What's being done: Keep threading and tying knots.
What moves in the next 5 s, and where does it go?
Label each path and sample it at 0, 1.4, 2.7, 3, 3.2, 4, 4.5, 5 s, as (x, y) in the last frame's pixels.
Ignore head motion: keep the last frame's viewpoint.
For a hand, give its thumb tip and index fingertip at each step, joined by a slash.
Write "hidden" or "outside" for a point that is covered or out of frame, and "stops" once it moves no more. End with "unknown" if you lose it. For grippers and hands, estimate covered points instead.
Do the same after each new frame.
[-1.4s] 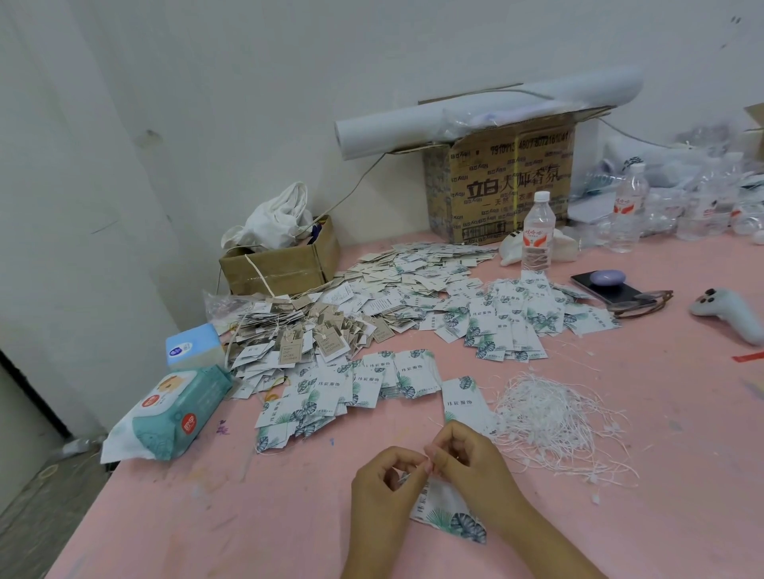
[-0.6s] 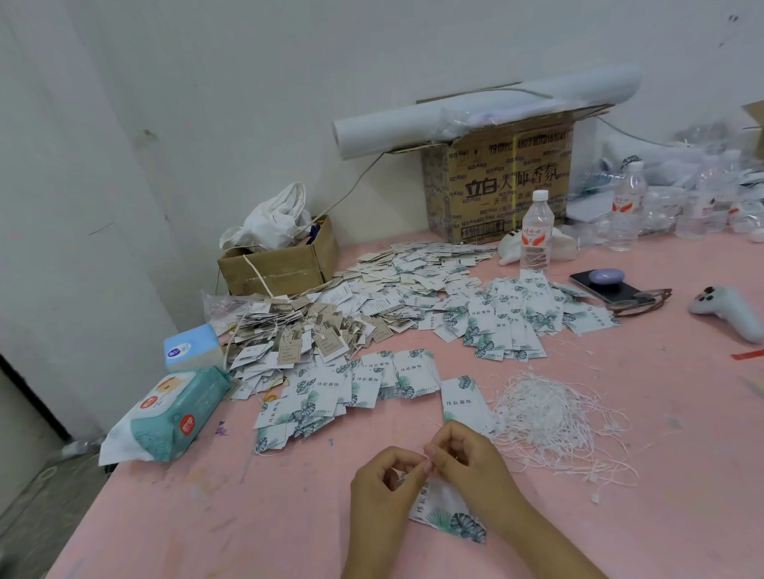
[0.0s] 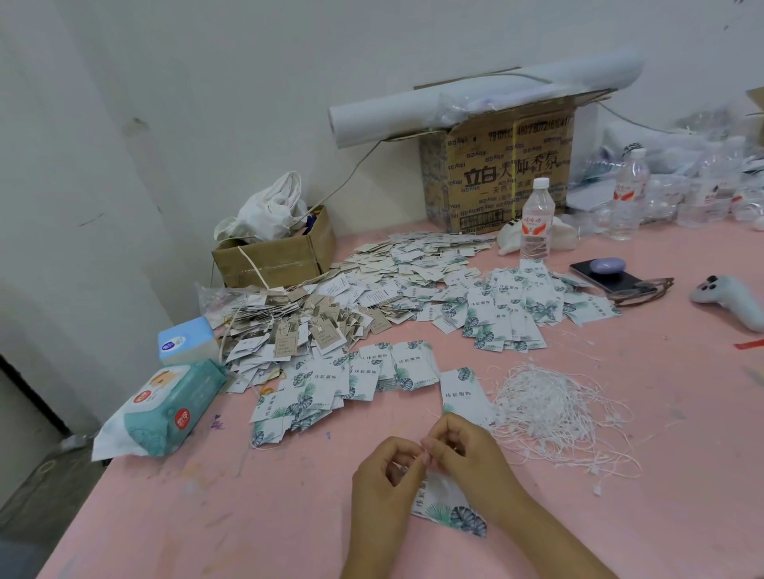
white leaf-print tag with string: (448, 503) (443, 502) (401, 486) (404, 470) (412, 450) hidden hidden hidden
white leaf-print tag: (466, 396) (466, 396) (466, 396) (466, 396) (466, 396) (466, 396) (460, 411) (455, 407)
left hand: (427, 456)/(428, 461) (431, 460)/(422, 467) outside (286, 435)/(304, 428) (325, 433)/(336, 430) (357, 435)/(360, 430) (357, 445)/(359, 433) (363, 438)/(381, 426)
right hand: (421, 443)/(427, 453) (418, 448)/(426, 456) (406, 479)/(406, 470) (414, 459)/(418, 464) (422, 444)/(429, 451) (446, 362)/(449, 340) (457, 452)/(445, 399) (468, 394)/(443, 362)

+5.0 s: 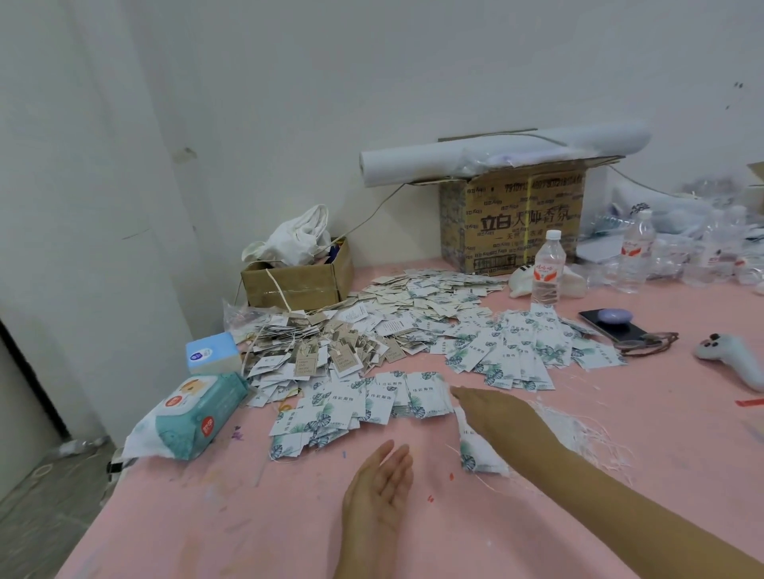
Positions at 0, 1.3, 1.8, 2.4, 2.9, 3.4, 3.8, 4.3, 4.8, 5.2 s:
white leaf-print tag: (468, 436) (381, 475) (382, 476) (383, 477) (389, 473) (395, 475) (404, 476) stops
thin white string: hidden hidden hidden hidden hidden hidden (502, 438) (486, 360) (449, 405) (441, 376)
left hand: (379, 458)/(397, 448) (388, 474)/(383, 445) (386, 473)/(383, 448) (385, 471)/(383, 448) (392, 472)/(355, 456) (414, 470)/(412, 447) (418, 473)/(398, 436) (408, 487)/(422, 451) (413, 469)/(399, 434) (418, 465)/(386, 425)
right hand: (480, 425)/(458, 392) (404, 418)/(402, 413) (391, 428)/(397, 408) (400, 430)/(386, 410) (411, 449)/(405, 439) (507, 457)/(493, 409) (509, 433)/(497, 437) (490, 353)/(491, 353) (455, 395)/(450, 398) (442, 373)/(442, 374)

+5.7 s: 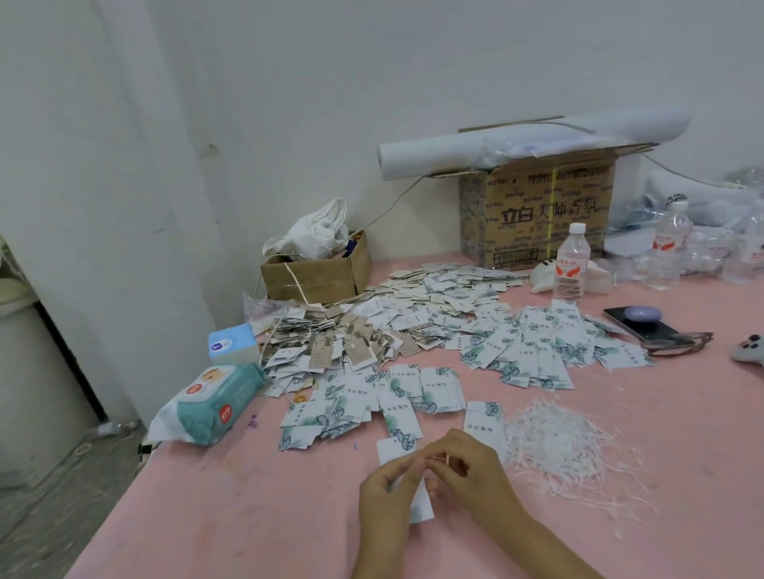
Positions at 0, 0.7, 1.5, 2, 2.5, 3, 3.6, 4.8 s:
white leaf-print tag: (405, 478) (373, 468) (384, 464) (395, 462) (399, 467) (446, 483) (457, 475) (452, 475)
thin white string: (423, 456) (432, 434) (437, 451) (448, 452) (454, 459) (473, 437) (472, 432) (467, 441)
left hand: (426, 464)/(430, 457) (381, 452)/(393, 456) (408, 455)/(413, 462) (438, 473)/(437, 473) (433, 466)/(434, 476) (449, 478)/(452, 447) (461, 457)/(467, 422) (454, 464)/(456, 434)
right hand: (424, 462)/(415, 458) (477, 425)/(474, 421) (473, 419)/(459, 447) (461, 432)/(441, 431) (506, 412)/(504, 412) (469, 432)/(461, 443) (469, 434)/(469, 446) (463, 450)/(470, 463)

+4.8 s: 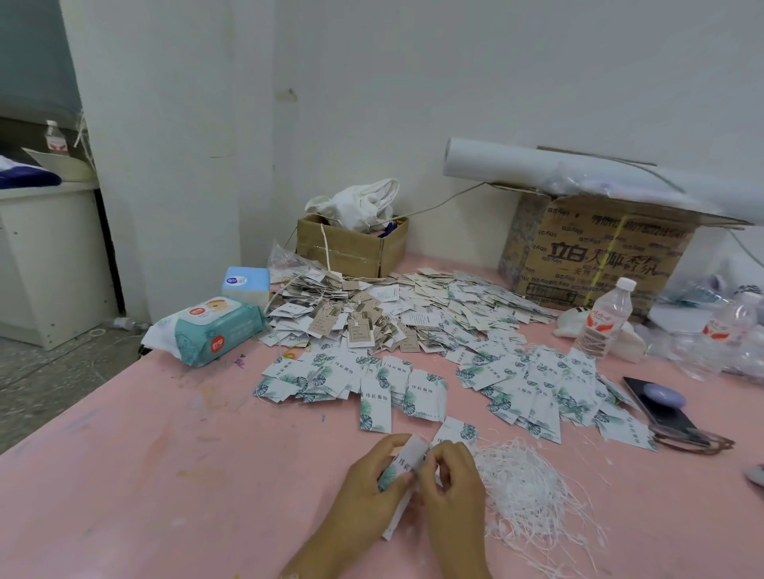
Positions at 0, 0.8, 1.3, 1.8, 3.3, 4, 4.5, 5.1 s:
left hand: (409, 470)/(422, 443) (405, 472)/(420, 447) (401, 461)/(416, 436) (415, 472)/(431, 460) (405, 468)/(420, 444) (414, 472)/(427, 445) (412, 473)/(421, 454) (414, 472)/(431, 444)
right hand: (423, 461)/(425, 476) (422, 455)/(420, 472) (425, 460)/(425, 476) (430, 462)/(430, 478) (426, 455)/(419, 461) (423, 458)/(420, 470) (421, 460)/(419, 472) (419, 454)/(425, 461)

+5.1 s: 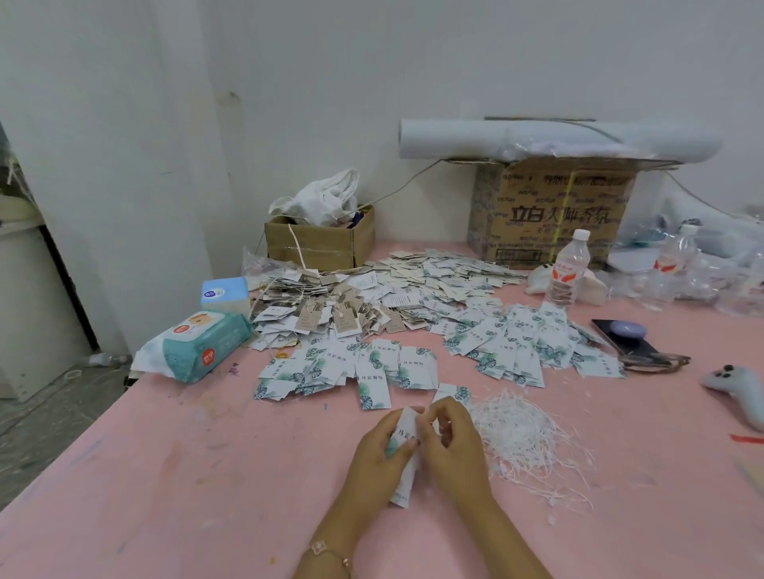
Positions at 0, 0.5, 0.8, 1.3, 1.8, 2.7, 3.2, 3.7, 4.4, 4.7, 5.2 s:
white leaf-print tag: (405, 456) (405, 459) (405, 460) (395, 471) (372, 453) (395, 503) (397, 507) (400, 508) (407, 515) stops
thin white string: (426, 418) (435, 423) (435, 422) (423, 426) (408, 417) (405, 433) (406, 436) (408, 436) (409, 434) (414, 435) (417, 436)
left hand: (417, 435)/(428, 407) (410, 432)/(420, 421) (400, 426)/(418, 425) (405, 446)/(412, 440) (367, 413)/(384, 413) (389, 422)/(393, 423) (397, 427)/(395, 424) (404, 430)/(403, 424) (407, 432)/(410, 434) (417, 436)/(414, 435) (423, 440)/(416, 440)
right hand: (420, 419)/(426, 424) (421, 424)/(427, 432) (423, 424)/(429, 434) (416, 432)/(422, 446) (433, 419)/(429, 432) (423, 427)/(423, 427) (419, 432)/(420, 434) (414, 431)/(414, 431) (406, 433)/(411, 437) (414, 437)/(417, 441) (417, 440)/(418, 444)

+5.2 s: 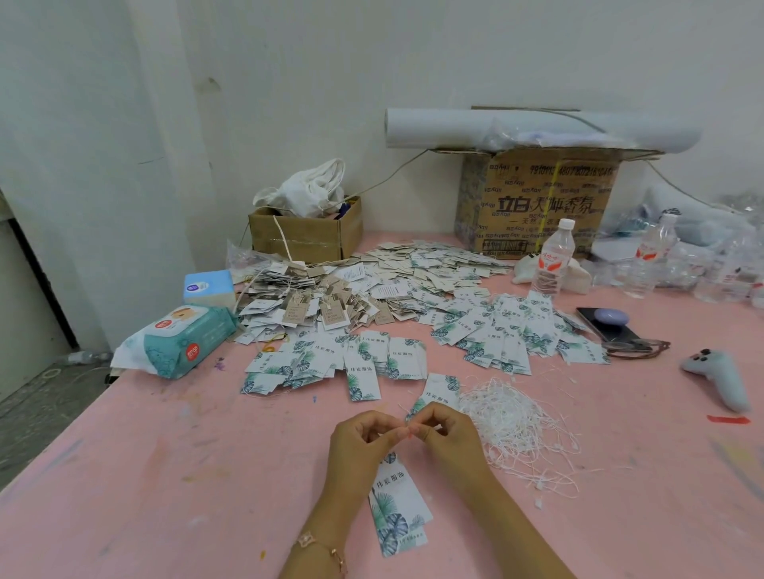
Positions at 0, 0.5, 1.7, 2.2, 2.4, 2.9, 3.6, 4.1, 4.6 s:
white leaf-print tag: (399, 503) (400, 471) (439, 363) hidden hidden hidden hidden hidden hidden
thin white string: (407, 426) (373, 402) (348, 405) (355, 414) (355, 413) (357, 414) hidden hidden hidden
white leaf-print tag: (437, 392) (437, 392) (437, 392) (437, 392) (416, 399) (415, 406) (346, 405) (320, 406) (328, 407)
left hand: (413, 430)/(406, 429) (370, 403)/(378, 402) (341, 407)/(345, 400) (354, 413)/(360, 404) (354, 417)/(362, 405) (356, 419)/(362, 406) (359, 417)/(367, 400) (341, 425)/(330, 393) (350, 428)/(326, 388)
right hand: (407, 430)/(408, 434) (388, 434)/(388, 404) (462, 382)/(459, 371) (432, 361)/(447, 328) (401, 425)/(419, 392) (433, 395)/(442, 419) (365, 431)/(351, 421) (361, 390)/(359, 355) (405, 408)/(381, 379)

